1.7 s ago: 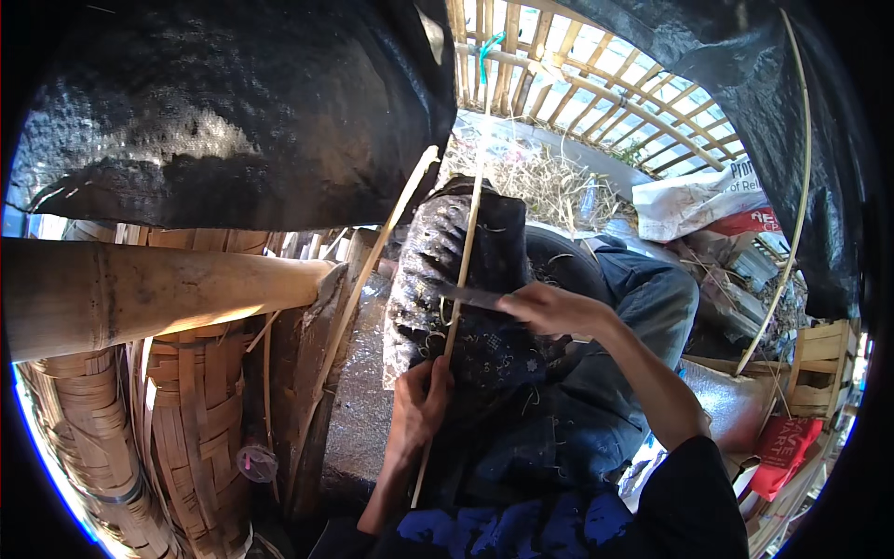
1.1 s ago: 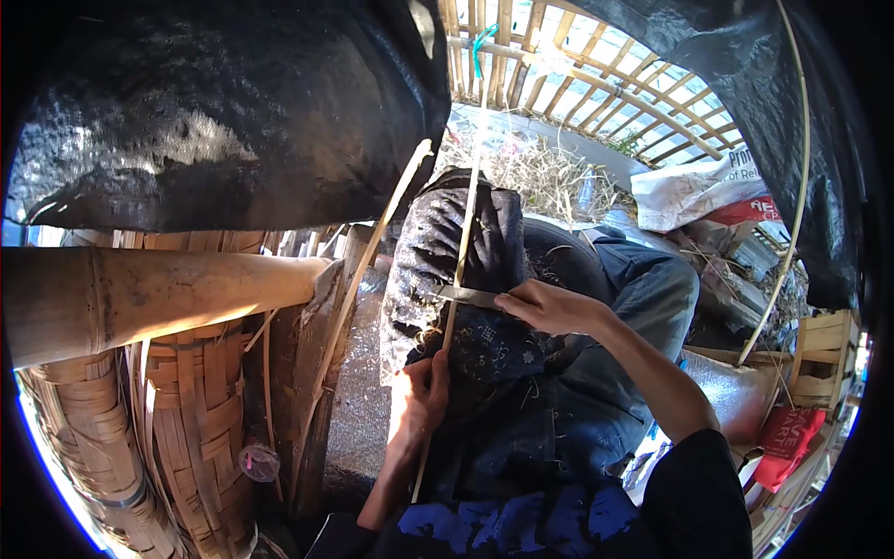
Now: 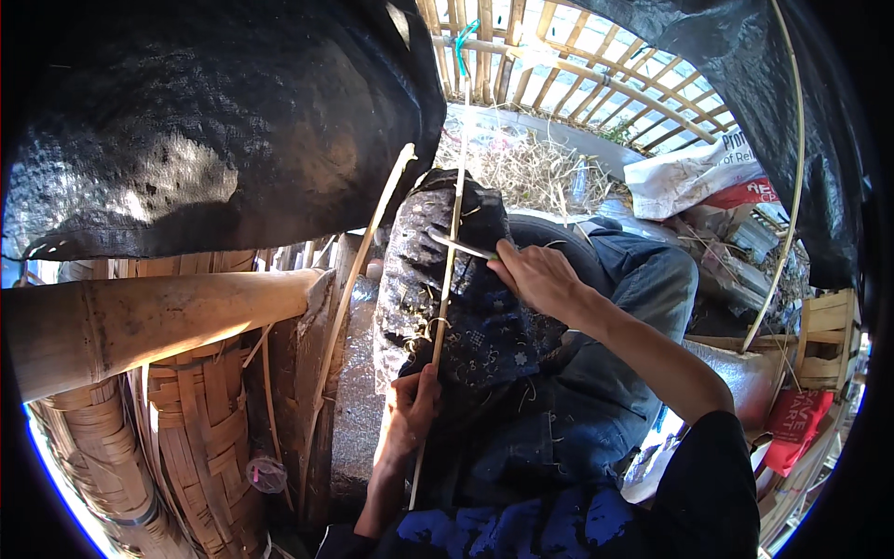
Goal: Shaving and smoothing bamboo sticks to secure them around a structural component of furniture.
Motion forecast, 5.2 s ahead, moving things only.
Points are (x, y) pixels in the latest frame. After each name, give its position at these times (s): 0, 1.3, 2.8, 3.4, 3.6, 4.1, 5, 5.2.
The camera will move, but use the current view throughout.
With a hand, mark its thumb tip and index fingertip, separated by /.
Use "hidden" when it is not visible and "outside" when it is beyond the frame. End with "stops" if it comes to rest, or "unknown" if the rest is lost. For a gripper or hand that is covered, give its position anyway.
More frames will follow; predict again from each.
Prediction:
green-handled knife: (483, 253) (449, 277) (518, 229) (496, 302) (491, 315) (500, 283) (505, 185) (502, 198)
thin bamboo strip: (447, 286) (534, 303) (455, 311) (456, 297) (459, 298) (466, 300) (453, 300) (457, 293)
left hand: (432, 364)/(434, 402) (497, 405)/(483, 425) (442, 359)/(429, 388) (445, 363)/(437, 390) (446, 362)/(436, 389) (453, 347)/(443, 376) (440, 388)/(438, 417) (440, 381)/(435, 410)
right hand: (493, 267)/(509, 260) (462, 269)/(466, 271) (527, 244)/(536, 244) (511, 315)/(525, 303) (508, 323)/(523, 312) (511, 291)/(538, 295) (517, 193)/(523, 208) (514, 200)/(522, 223)

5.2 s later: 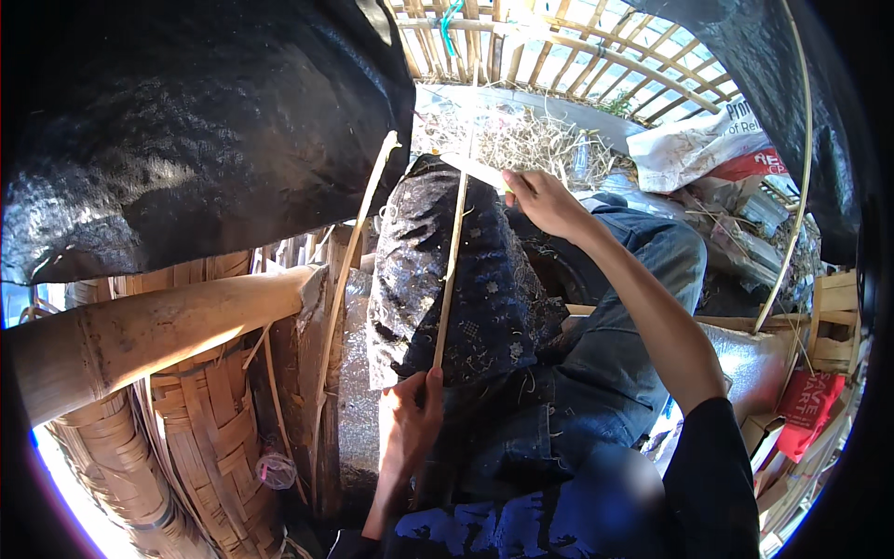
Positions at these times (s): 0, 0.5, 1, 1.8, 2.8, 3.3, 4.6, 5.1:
green-handled knife: (493, 177) (480, 240) (472, 254) (485, 170) (498, 149) (478, 267) (494, 190) (496, 199)
thin bamboo strip: (450, 279) (449, 281) (444, 289) (449, 300) (439, 287) (442, 291) (452, 286) (456, 285)
left hand: (435, 371)/(432, 400) (436, 359)/(433, 389) (433, 372)/(433, 405) (431, 416)/(433, 449) (431, 393)/(437, 427) (431, 383)/(431, 408) (437, 387)/(431, 413) (443, 388)/(437, 408)
right hand: (505, 180)/(517, 203) (494, 247)/(517, 256) (479, 262)/(507, 269) (490, 172)/(507, 184) (507, 152)/(517, 184) (485, 244)/(515, 266) (502, 187)/(529, 211) (510, 195)/(524, 220)

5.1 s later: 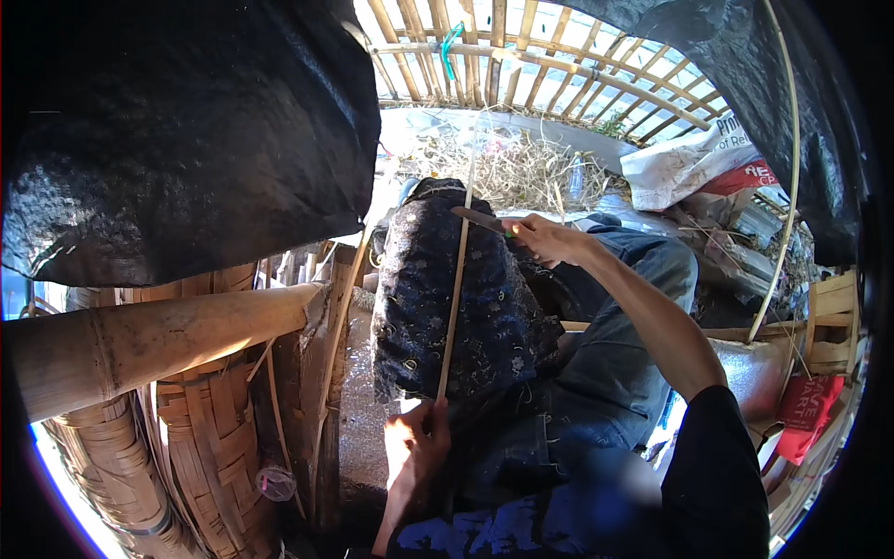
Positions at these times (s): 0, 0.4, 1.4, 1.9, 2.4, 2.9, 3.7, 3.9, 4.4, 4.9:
green-handled knife: (493, 222) (490, 265) (487, 244) (472, 245) (476, 277) (470, 302) (474, 294) (471, 293) (473, 250) (498, 221)
thin bamboo strip: (455, 305) (450, 297) (455, 289) (446, 297) (445, 291) (434, 290) (447, 290) (444, 293) (445, 311) (435, 310)
left hand: (443, 402)/(437, 422) (443, 393)/(438, 419) (440, 386)/(434, 407) (433, 382)/(439, 419) (435, 374)/(439, 410) (426, 369)/(435, 403) (439, 370)/(438, 399) (437, 373)/(435, 402) (436, 404)/(438, 436) (429, 394)/(434, 430)
right hand: (507, 218)/(520, 242) (499, 260)/(523, 285) (499, 237)/(518, 265) (484, 247)/(504, 273) (487, 277)/(518, 294) (486, 298)/(503, 309) (492, 306)/(510, 298) (484, 306)/(504, 297) (483, 264)/(502, 261) (511, 238)/(522, 247)

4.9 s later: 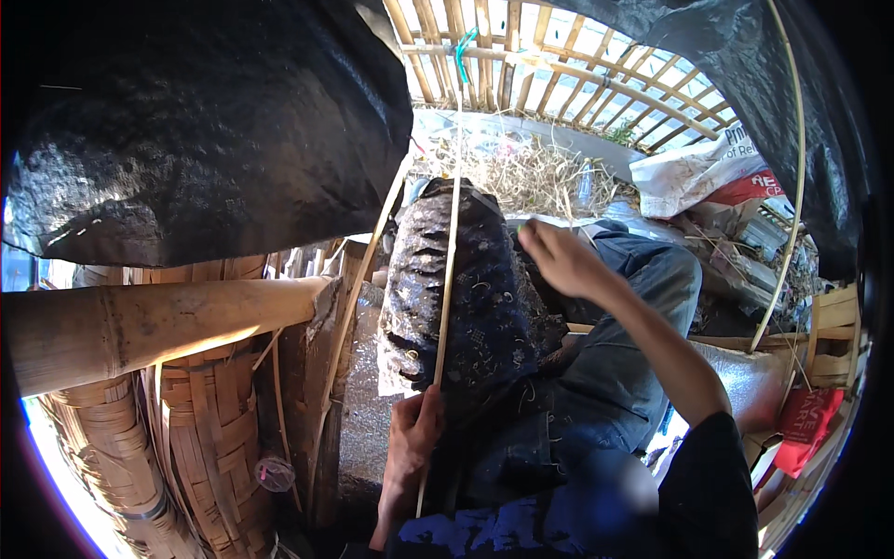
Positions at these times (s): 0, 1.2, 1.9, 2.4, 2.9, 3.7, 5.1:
green-handled knife: (510, 219) (493, 202) (524, 162) (502, 251) (494, 264) (500, 277) (490, 256)
thin bamboo strip: (446, 303) (453, 308) (473, 318) (446, 324) (463, 342) (456, 317) (461, 320)
left hand: (435, 386)/(439, 423) (434, 414)/(437, 432) (421, 490)/(419, 485) (437, 396)/(438, 421) (453, 405)/(455, 434) (444, 373)/(448, 400) (451, 385)/(445, 417)
right hand: (522, 236)/(533, 246) (500, 211)/(521, 221) (496, 189)/(509, 187) (500, 267)/(522, 269) (499, 276)/(523, 288) (515, 287)/(533, 293) (502, 267)/(523, 275)

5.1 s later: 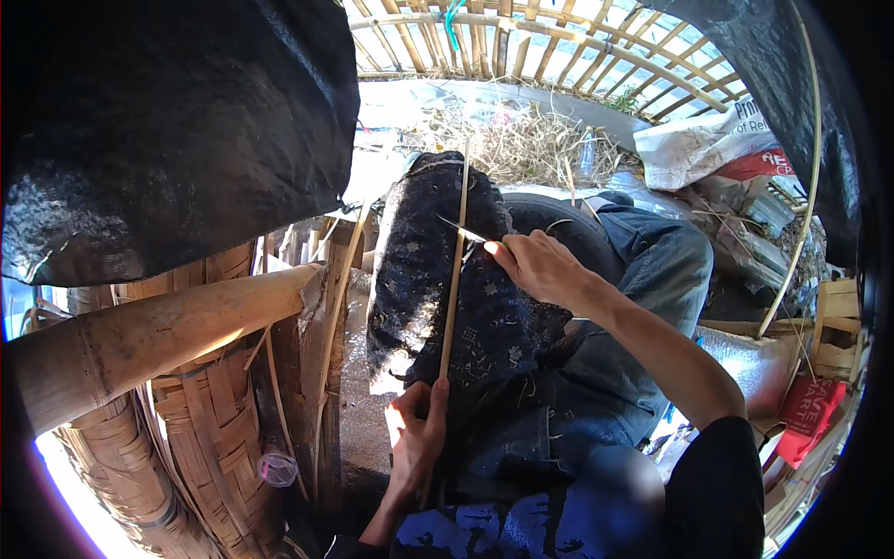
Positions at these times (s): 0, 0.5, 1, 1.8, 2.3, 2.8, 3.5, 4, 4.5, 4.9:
green-handled knife: (481, 239) (494, 174) (495, 174) (496, 193) (492, 201) (494, 212) (480, 285) (470, 306) (473, 292) (491, 256)
thin bamboo strip: (451, 310) (452, 335) (454, 337) (453, 317) (447, 320) (443, 320) (442, 307) (445, 302) (443, 321) (457, 294)
left hand: (443, 381)/(438, 414) (443, 398)/(440, 425) (448, 395)/(437, 422) (445, 386)/(443, 412) (432, 386)/(430, 404) (431, 388)/(430, 400) (432, 364)/(430, 400) (434, 342)/(437, 376) (425, 391)/(439, 422) (450, 344)/(455, 373)
right hand: (493, 251)/(518, 258) (504, 195)/(511, 194) (507, 176)/(517, 183) (511, 200)/(522, 211) (505, 215)/(517, 224) (509, 212)/(514, 228) (494, 282)/(509, 300) (484, 300)/(503, 311) (488, 298)/(502, 308) (509, 258)/(523, 275)

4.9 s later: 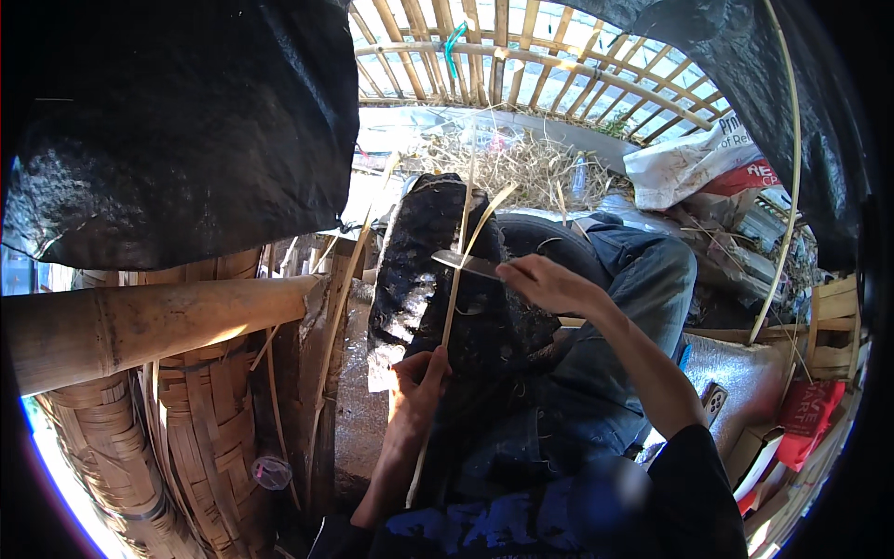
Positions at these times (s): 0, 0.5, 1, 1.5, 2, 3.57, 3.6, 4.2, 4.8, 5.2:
green-handled knife: (485, 267) (480, 321) (502, 231) (497, 223) (500, 199) (487, 209) (488, 209) (470, 239) (464, 307) (465, 292)
thin bamboo strip: (453, 300) (445, 318) (445, 318) (435, 316) (429, 341) (424, 342) (424, 343) (427, 331) stops
left hand: (445, 347)/(450, 376) (429, 369)/(435, 402) (431, 387)/(429, 425) (413, 392)/(428, 411) (413, 392)/(409, 426) (408, 378)/(396, 419) (408, 378)/(396, 419) (409, 372)/(399, 414) (413, 366)/(404, 404) (406, 371)/(403, 410)
right hand: (501, 268)/(515, 286) (494, 320)/(501, 336) (511, 258)/(521, 249) (512, 226)/(514, 236) (506, 202)/(518, 223) (498, 216)/(514, 229) (499, 217)/(513, 232) (486, 246)/(501, 256) (477, 300)/(501, 309) (484, 294)/(502, 299)

